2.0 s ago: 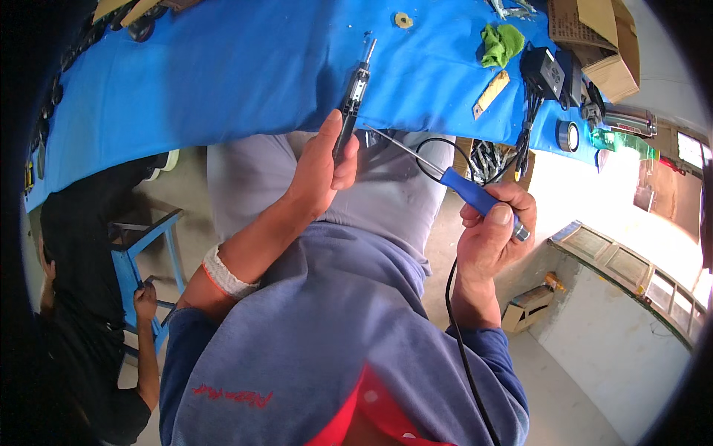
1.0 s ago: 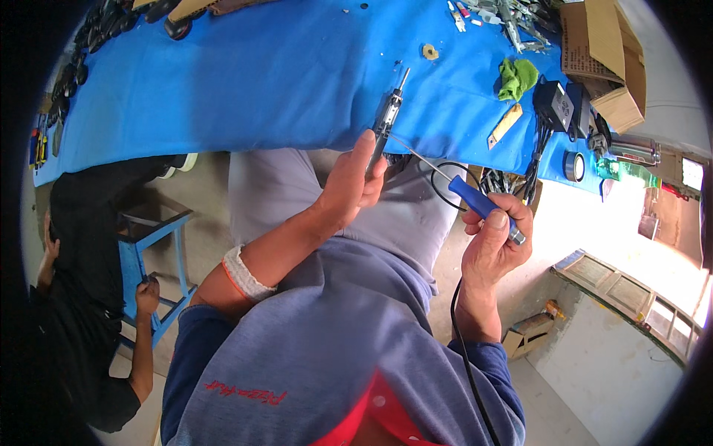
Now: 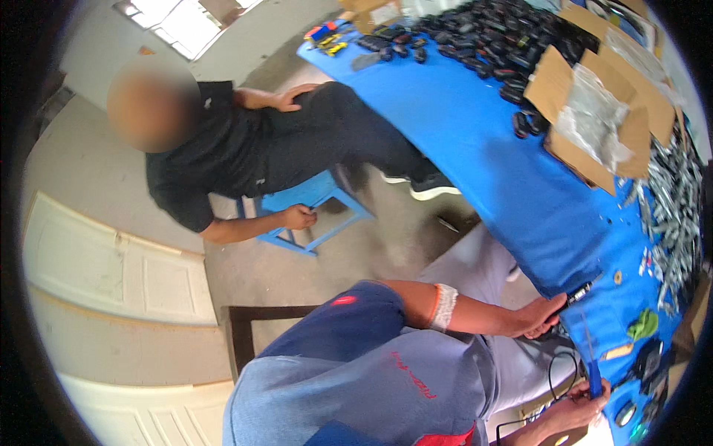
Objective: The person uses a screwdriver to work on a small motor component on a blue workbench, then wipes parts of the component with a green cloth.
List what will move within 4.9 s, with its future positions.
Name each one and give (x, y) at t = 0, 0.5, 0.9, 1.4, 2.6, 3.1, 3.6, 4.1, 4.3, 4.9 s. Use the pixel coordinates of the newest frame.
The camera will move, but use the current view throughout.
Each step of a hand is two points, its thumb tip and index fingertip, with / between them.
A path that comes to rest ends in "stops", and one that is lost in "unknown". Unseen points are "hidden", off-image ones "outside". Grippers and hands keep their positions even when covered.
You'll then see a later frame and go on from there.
blue-handled screwdriver: (594, 368) (627, 300) (626, 298) (625, 341) (577, 358) (577, 353) (576, 353) (584, 353) (589, 347) (597, 350)
slim black motor component with metal shaft: (573, 298) (581, 329) (577, 337) (560, 293) (567, 289) (566, 284) (566, 285) (567, 289) (568, 286) (576, 292)
left hand: (564, 291)/(546, 322) (572, 324)/(543, 347) (571, 330)/(545, 353) (543, 293)/(529, 318) (555, 287)/(538, 314) (555, 282)/(536, 308) (555, 283)/(536, 308) (557, 288)/(535, 310) (558, 287)/(536, 310) (563, 299)/(538, 321)
right hand: (605, 397)/(600, 377) (622, 323)/(629, 306) (621, 317)/(628, 308) (629, 378)/(631, 353) (590, 384)/(588, 374) (587, 378)/(585, 369) (584, 378)/(583, 368) (590, 371)/(593, 367) (593, 365)/(597, 363) (626, 362)/(610, 368)

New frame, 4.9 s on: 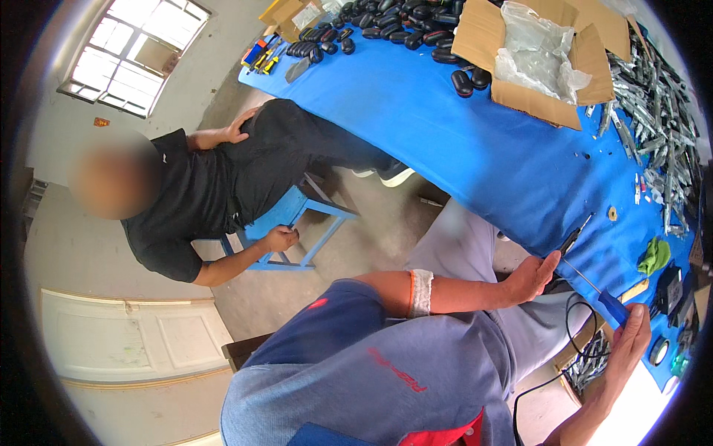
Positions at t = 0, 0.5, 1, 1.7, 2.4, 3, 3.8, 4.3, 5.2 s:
blue-handled screwdriver: (607, 299) (607, 293) (605, 295) (603, 297) (603, 301) (602, 304) (601, 306) (601, 306) (593, 309)
right hand: (642, 306)/(626, 315) (645, 299)/(629, 310) (640, 300)/(628, 305) (634, 300)/(622, 311) (632, 305)/(617, 308) (624, 312)/(618, 309) (627, 314)/(611, 321) (631, 311)/(615, 314) (617, 322)/(609, 323)

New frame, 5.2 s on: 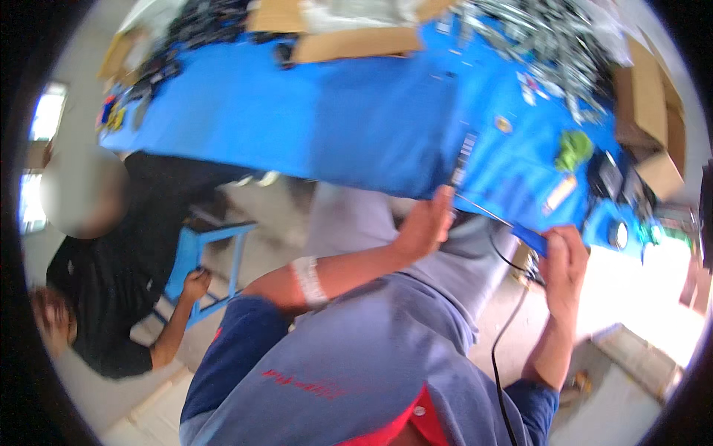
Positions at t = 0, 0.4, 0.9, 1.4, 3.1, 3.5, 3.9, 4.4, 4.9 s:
slim black motor component with metal shaft: (458, 175) (451, 174) (452, 174) (452, 174) (454, 175) (439, 171) stops
left hand: (445, 187)/(437, 225) (442, 185)/(435, 222) (441, 183)/(432, 222) (440, 182)/(434, 221) (444, 185)/(434, 224) (437, 205)/(424, 206) (432, 180)/(424, 216) stops
right hand: (554, 236)/(546, 240) (551, 235)/(541, 239) (549, 235)/(544, 237) (552, 236)/(548, 235) (572, 238)/(551, 237) (547, 243)/(544, 241) (536, 236)/(544, 240) (530, 233)/(542, 238) (539, 234)/(548, 239)

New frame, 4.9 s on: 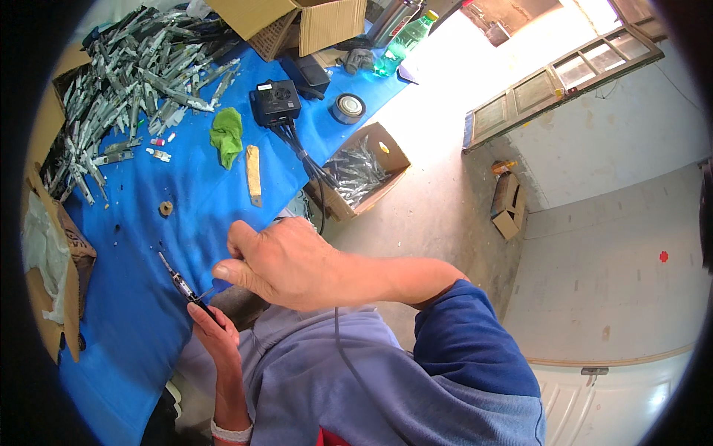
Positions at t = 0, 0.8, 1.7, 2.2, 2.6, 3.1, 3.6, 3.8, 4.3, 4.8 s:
blue-handled screwdriver: (219, 284) (222, 286) (233, 288) (231, 290) (233, 292) (234, 293) (236, 293) (242, 283) (234, 290) (239, 284)
right hand: (229, 270)/(248, 252) (238, 279)/(249, 261) (257, 283)/(255, 277) (250, 282)/(253, 268) (248, 293)/(247, 276) (256, 291)/(253, 283) (256, 285)/(261, 269) (271, 271)/(268, 261) (262, 270)/(258, 264) (272, 271)/(264, 265)

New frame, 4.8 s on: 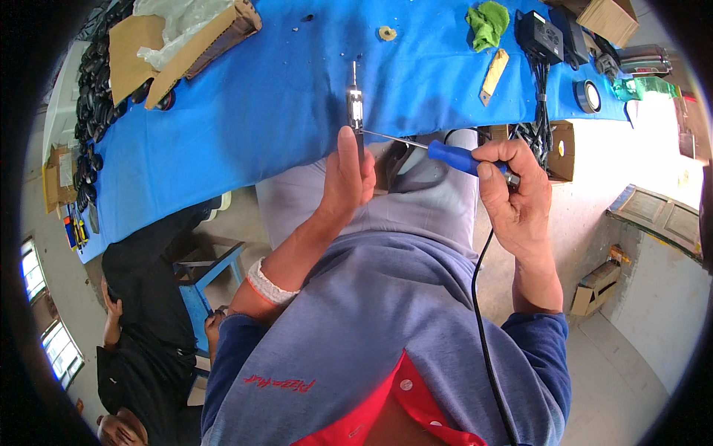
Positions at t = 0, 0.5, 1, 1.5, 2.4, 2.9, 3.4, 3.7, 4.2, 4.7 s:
blue-handled screwdriver: (439, 152) (450, 159) (452, 157) (451, 157) (454, 158) stops
right hand: (485, 167)/(482, 156) (494, 172)/(491, 163) (495, 169)/(490, 161) (497, 170)/(492, 164) (500, 170)/(494, 166) stops

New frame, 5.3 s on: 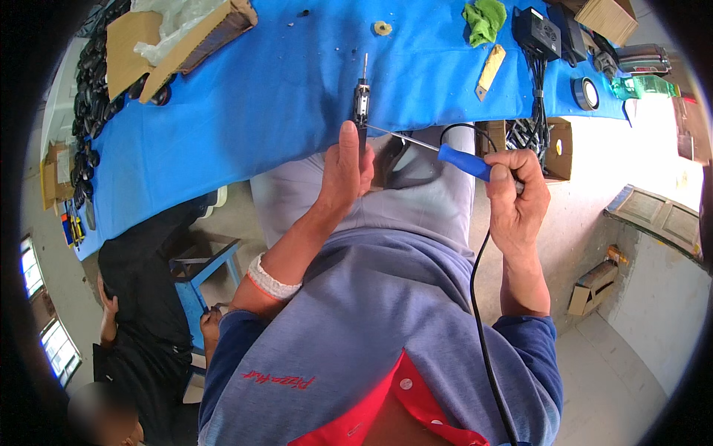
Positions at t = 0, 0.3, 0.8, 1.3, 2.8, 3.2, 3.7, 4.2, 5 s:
right hand: (496, 168)/(490, 164) (491, 175)/(487, 165) (495, 161)/(493, 145) (496, 163)/(493, 154) (494, 176)/(489, 161) (493, 177)/(487, 163) (496, 158)/(498, 152) (504, 151)/(493, 144) (493, 154)/(498, 146)

